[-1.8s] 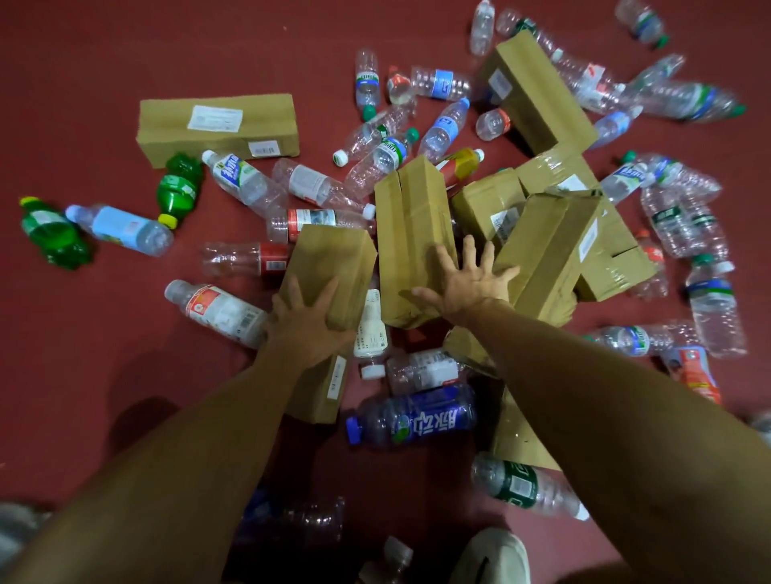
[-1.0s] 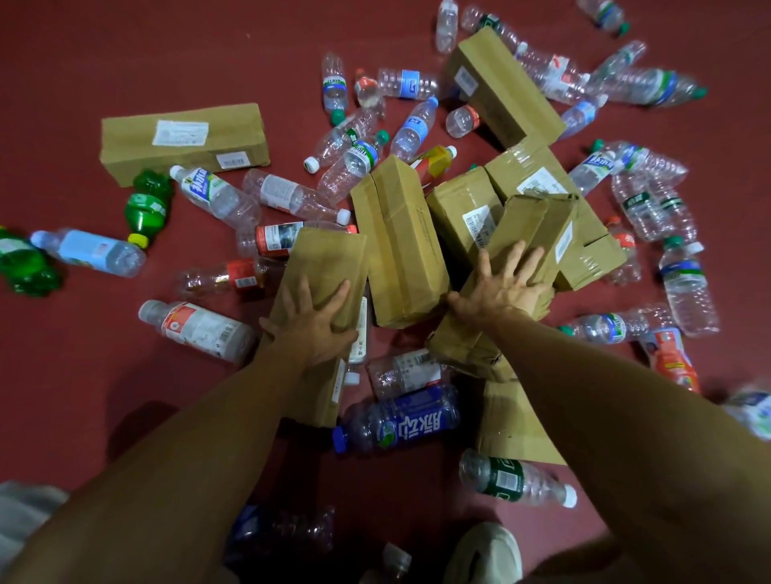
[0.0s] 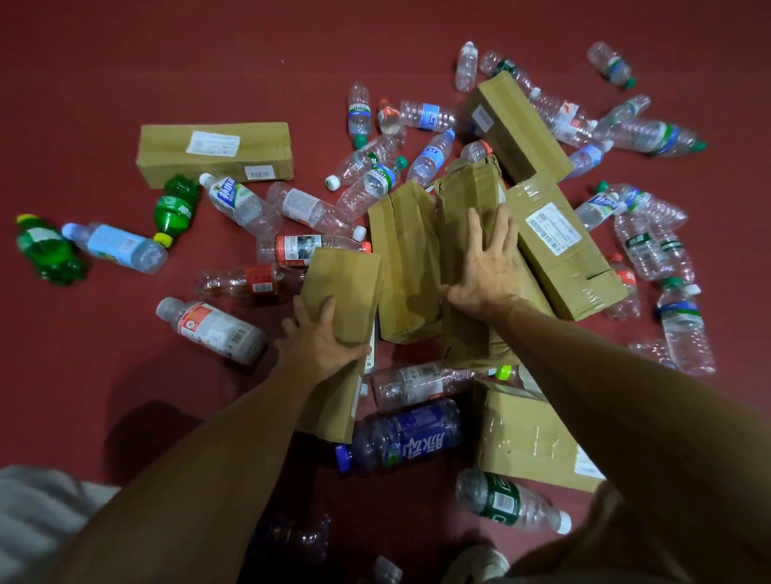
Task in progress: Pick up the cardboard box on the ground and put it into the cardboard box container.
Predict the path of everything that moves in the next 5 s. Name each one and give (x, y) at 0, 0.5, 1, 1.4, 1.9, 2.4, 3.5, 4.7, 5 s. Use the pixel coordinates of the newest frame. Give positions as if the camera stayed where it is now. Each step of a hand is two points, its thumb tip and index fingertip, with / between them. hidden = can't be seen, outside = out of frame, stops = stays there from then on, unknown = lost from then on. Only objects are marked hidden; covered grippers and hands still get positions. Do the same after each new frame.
plain long cardboard box: (333, 342) (333, 342) (335, 342) (339, 311) (324, 207) hidden hidden hidden hidden
worn cardboard box with torn ends: (478, 265) (480, 295) (480, 300) (481, 292) (563, 159) hidden hidden hidden hidden
left hand: (371, 350)/(332, 295) (372, 349)/(334, 296) (376, 351)/(342, 294) (382, 320)/(349, 266) (398, 237)/(343, 143) unknown
right hand: (438, 287)/(478, 206) (439, 296)/(480, 247) (448, 301)/(483, 256) (455, 295)/(480, 252) (494, 210)/(521, 140) unknown

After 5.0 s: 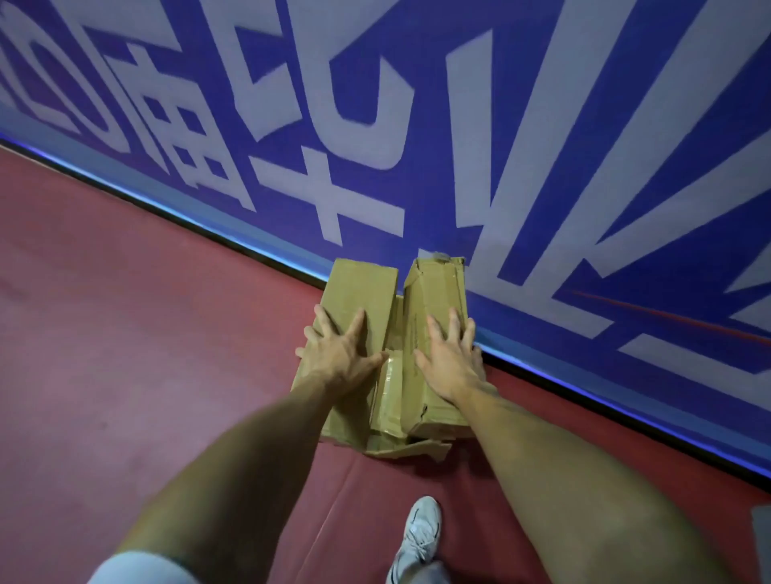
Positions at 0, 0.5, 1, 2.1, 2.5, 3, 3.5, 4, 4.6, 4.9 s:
plain long cardboard box: (349, 349) (369, 356) (363, 384) (363, 384) hidden hidden hidden hidden hidden hidden
worn cardboard box with torn ends: (438, 347) (404, 358) (378, 377) (378, 377) hidden hidden hidden hidden hidden hidden
left hand: (388, 350)/(360, 306) (390, 359)/(371, 333) (376, 378)/(364, 354) (429, 308)/(440, 257) (624, 573)/(672, 497) unknown
right hand: (419, 347)/(432, 310) (400, 362)/(409, 339) (393, 382)/(405, 358) (462, 347)/(509, 316) outside unknown

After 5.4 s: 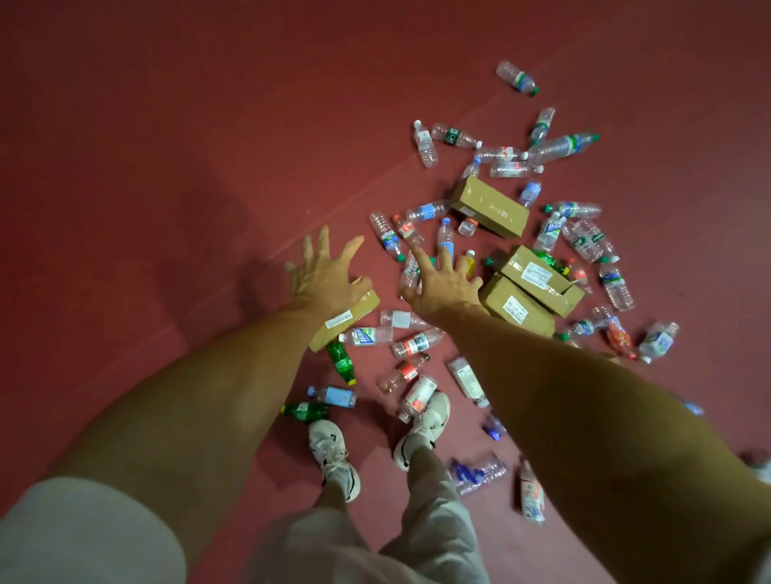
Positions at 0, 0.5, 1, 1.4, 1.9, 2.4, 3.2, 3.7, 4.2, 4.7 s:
long cardboard box with two white labels: (341, 319) (341, 319) (341, 319) (341, 319) (334, 314) (344, 305) (408, 308) (408, 308) (407, 304) (436, 257)
long taped cardboard box: (471, 324) (471, 324) (471, 324) (471, 324) (471, 324) (471, 324) (475, 327) (476, 328) (470, 324) (516, 293)
left hand: (369, 277)/(358, 233) (381, 271)/(368, 239) (359, 302)/(348, 276) (361, 324)/(347, 296) (353, 326)/(340, 296) (361, 319)/(354, 291) (427, 319)/(418, 293) (427, 320)/(418, 292) (424, 317)/(414, 290) (463, 276)/(445, 239)
right hand: (402, 285)/(419, 243) (404, 283)/(413, 249) (372, 301)/(380, 276) (368, 314)/(377, 293) (363, 315)/(370, 292) (380, 313)/(391, 292) (448, 334)/(470, 308) (455, 339)/(472, 308) (452, 329)/(471, 305) (484, 292)/(521, 261)

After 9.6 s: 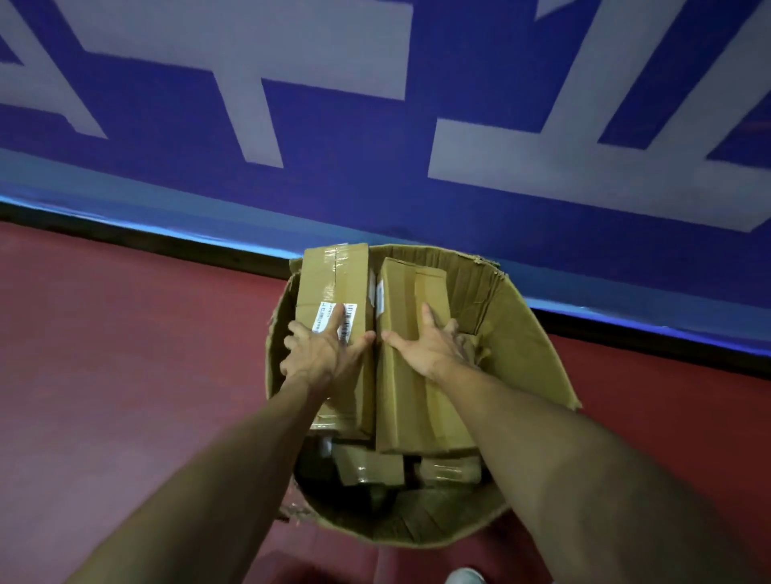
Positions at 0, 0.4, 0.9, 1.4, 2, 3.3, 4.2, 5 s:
long cardboard box with two white labels: (334, 340) (324, 371) (314, 353) (314, 353) hidden hidden hidden hidden
long taped cardboard box: (418, 358) (389, 377) (381, 349) (381, 349) hidden hidden hidden hidden
left hand: (374, 332)/(338, 305) (368, 371)/(346, 342) (365, 340)/(346, 297) outside unknown
right hand: (384, 330)/(429, 300) (389, 374)/(413, 334) (395, 324)/(425, 276) outside unknown

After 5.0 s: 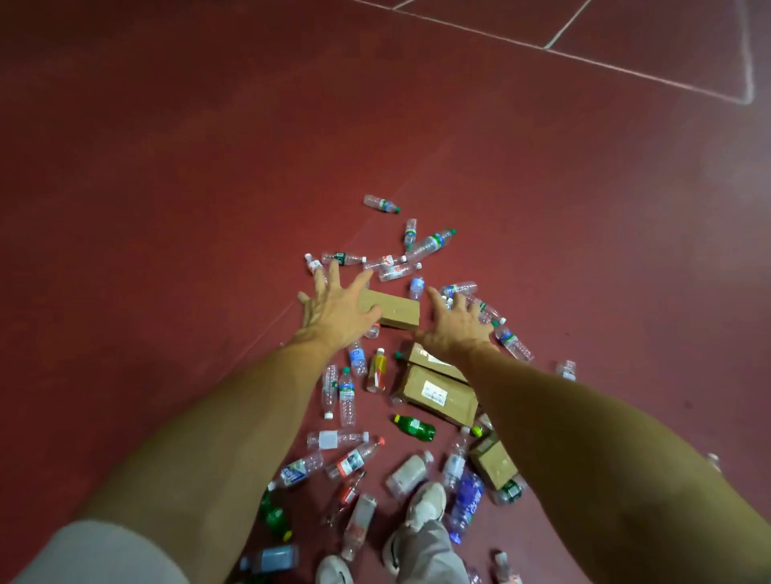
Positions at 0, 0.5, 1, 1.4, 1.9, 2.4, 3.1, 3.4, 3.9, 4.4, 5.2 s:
labeled cardboard box with split flap: (436, 361) (436, 361) (436, 361) (436, 361) (446, 351) (447, 355) (447, 356) (436, 348) (420, 346) stops
taped cardboard box with shipping label: (436, 394) (436, 394) (436, 394) (436, 394) (436, 394) (444, 394) (443, 396) (447, 393) (456, 382) stops
left hand: (378, 305)/(369, 266) (428, 268)/(419, 241) (431, 327)/(431, 306) (434, 366)/(439, 346) (435, 369)/(435, 343) (433, 375)/(437, 347) (434, 375)/(437, 348) (427, 362)/(428, 335) (419, 366)/(412, 336) (423, 366)/(423, 343) (421, 368)/(423, 346)
right hand: (409, 329)/(430, 285) (448, 280)/(461, 249) (439, 342)/(454, 319) (439, 381)/(455, 359) (439, 378)/(458, 359) (447, 407)/(454, 372) (446, 413)/(442, 375) (446, 408)/(449, 374) (442, 380)/(473, 365) (445, 398)/(458, 370) (447, 393)/(463, 368)

